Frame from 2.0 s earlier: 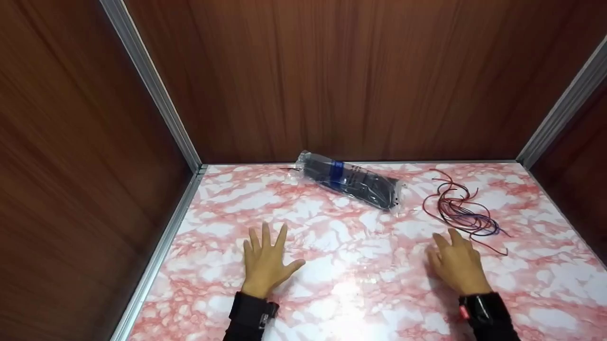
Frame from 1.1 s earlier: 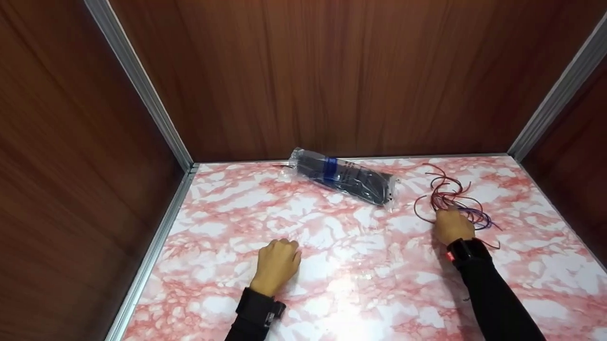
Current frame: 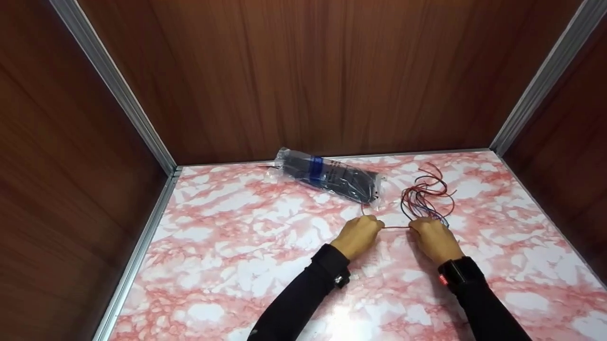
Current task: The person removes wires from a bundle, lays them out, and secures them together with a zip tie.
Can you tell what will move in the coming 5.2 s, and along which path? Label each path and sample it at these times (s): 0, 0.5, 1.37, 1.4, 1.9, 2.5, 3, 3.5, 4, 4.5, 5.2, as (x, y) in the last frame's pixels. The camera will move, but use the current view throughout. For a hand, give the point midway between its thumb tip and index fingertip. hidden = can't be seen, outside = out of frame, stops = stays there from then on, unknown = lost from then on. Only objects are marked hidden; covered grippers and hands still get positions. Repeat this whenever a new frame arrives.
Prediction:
red wire: (396, 227) (380, 227) (364, 227) (363, 227) (347, 224) (330, 221) (332, 235) (334, 247) (337, 251) (340, 257) (345, 260)
black wire: (414, 196) (409, 194) (436, 200) (436, 201) (435, 200) (434, 202) (428, 200) stops
blue wire: (433, 213) (421, 206) (467, 228) (467, 228) (473, 234) (459, 230) (442, 224) stops
left hand: (382, 228) (351, 230) (309, 236) (306, 237) (273, 233) (243, 229) (236, 244) (237, 249) (244, 252) (249, 247) (267, 242)
right hand: (417, 229) (420, 226) (432, 212) (432, 212) (437, 207) (433, 211) (435, 224) (435, 242) (437, 241) (435, 244) (439, 208)

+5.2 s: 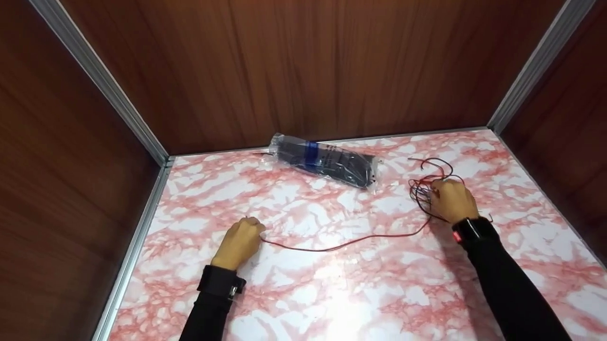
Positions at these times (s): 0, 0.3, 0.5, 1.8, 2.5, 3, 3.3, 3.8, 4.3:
thin dark wire: hidden hidden hidden (358, 195) (337, 198) (333, 199) (329, 210) (331, 241) (336, 244)
left hand: (264, 230) (268, 230) (274, 217) (333, 195) (275, 200) (257, 200) (247, 212) (243, 232) (247, 245)
right hand: (436, 190) (426, 181) (425, 172) (394, 191) (411, 192) (420, 194) (420, 207) (423, 249) (438, 235)

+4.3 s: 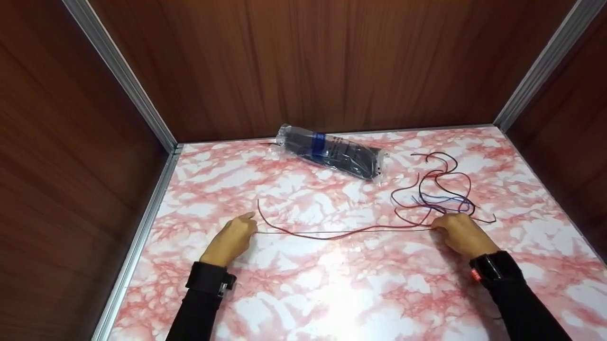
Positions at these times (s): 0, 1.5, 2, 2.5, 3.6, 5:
thin dark wire: (341, 232) (361, 258) (354, 239) (348, 231) stops
red wire: (392, 194) (392, 194) (392, 194) (392, 194) (392, 194) (374, 180)
left hand: (254, 230) (319, 229) (284, 231) (286, 229) (308, 213) (340, 179)
right hand: (441, 227) (412, 234) (432, 241) (425, 230) (417, 205) (413, 181)

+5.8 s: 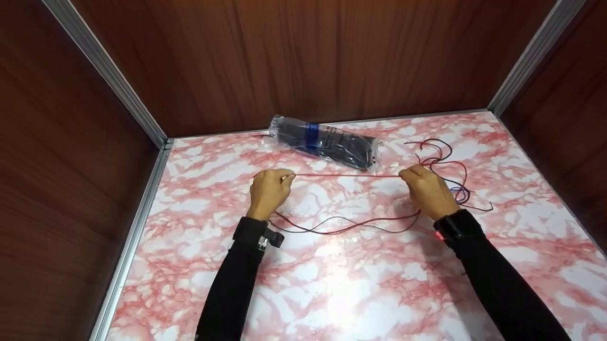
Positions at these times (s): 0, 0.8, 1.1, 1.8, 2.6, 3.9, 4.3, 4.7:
red wire: (346, 175) (342, 187) (339, 189) (346, 200) (345, 207) (350, 234) (354, 235) (354, 235)
left hand: (299, 175) (279, 191) (270, 193) (270, 218) (266, 207) (278, 220) (282, 217) (283, 212)
right hand: (409, 175) (421, 181) (420, 184) (437, 180) (435, 201) (427, 217) (469, 172) (466, 164)

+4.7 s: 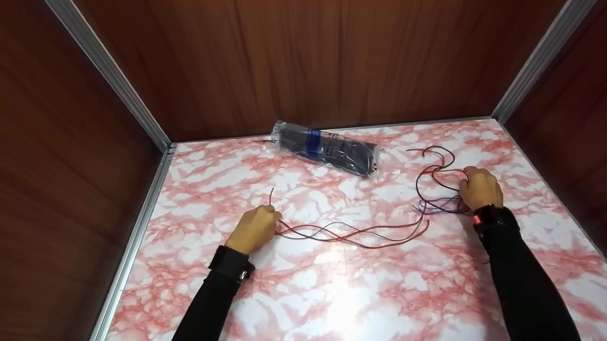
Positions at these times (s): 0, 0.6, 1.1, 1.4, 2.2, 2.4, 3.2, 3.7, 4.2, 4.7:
red wire: (461, 171) (416, 171) (390, 180) (394, 181) (386, 179) (384, 179) (354, 189) (350, 211) (345, 240) (347, 241)
black wire: (423, 171) (419, 174) (429, 171) (407, 169) stops
blue wire: (439, 204) (429, 206) (396, 199) (395, 193) (412, 205) stops
left hand: (283, 219) (340, 184) (386, 177) (392, 179) (356, 177) (344, 177) (278, 192) (267, 207) (265, 231) (260, 238)
right hand: (468, 172) (436, 168) (407, 177) (407, 178) (433, 176) (438, 179) (449, 181) (449, 212) (445, 244) (447, 245)

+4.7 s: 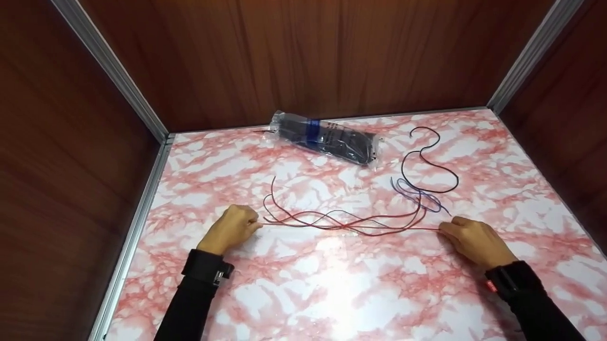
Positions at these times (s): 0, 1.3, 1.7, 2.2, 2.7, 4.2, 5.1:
black wire: (407, 155) (407, 155) (407, 155) (406, 152) (398, 149) (352, 172) (350, 174)
left hand: (262, 225) (279, 210) (287, 211) (296, 212) (304, 188) (320, 178) (271, 182)
right hand: (445, 230) (444, 207) (455, 191) (451, 187) (423, 160) (398, 171) (452, 168)

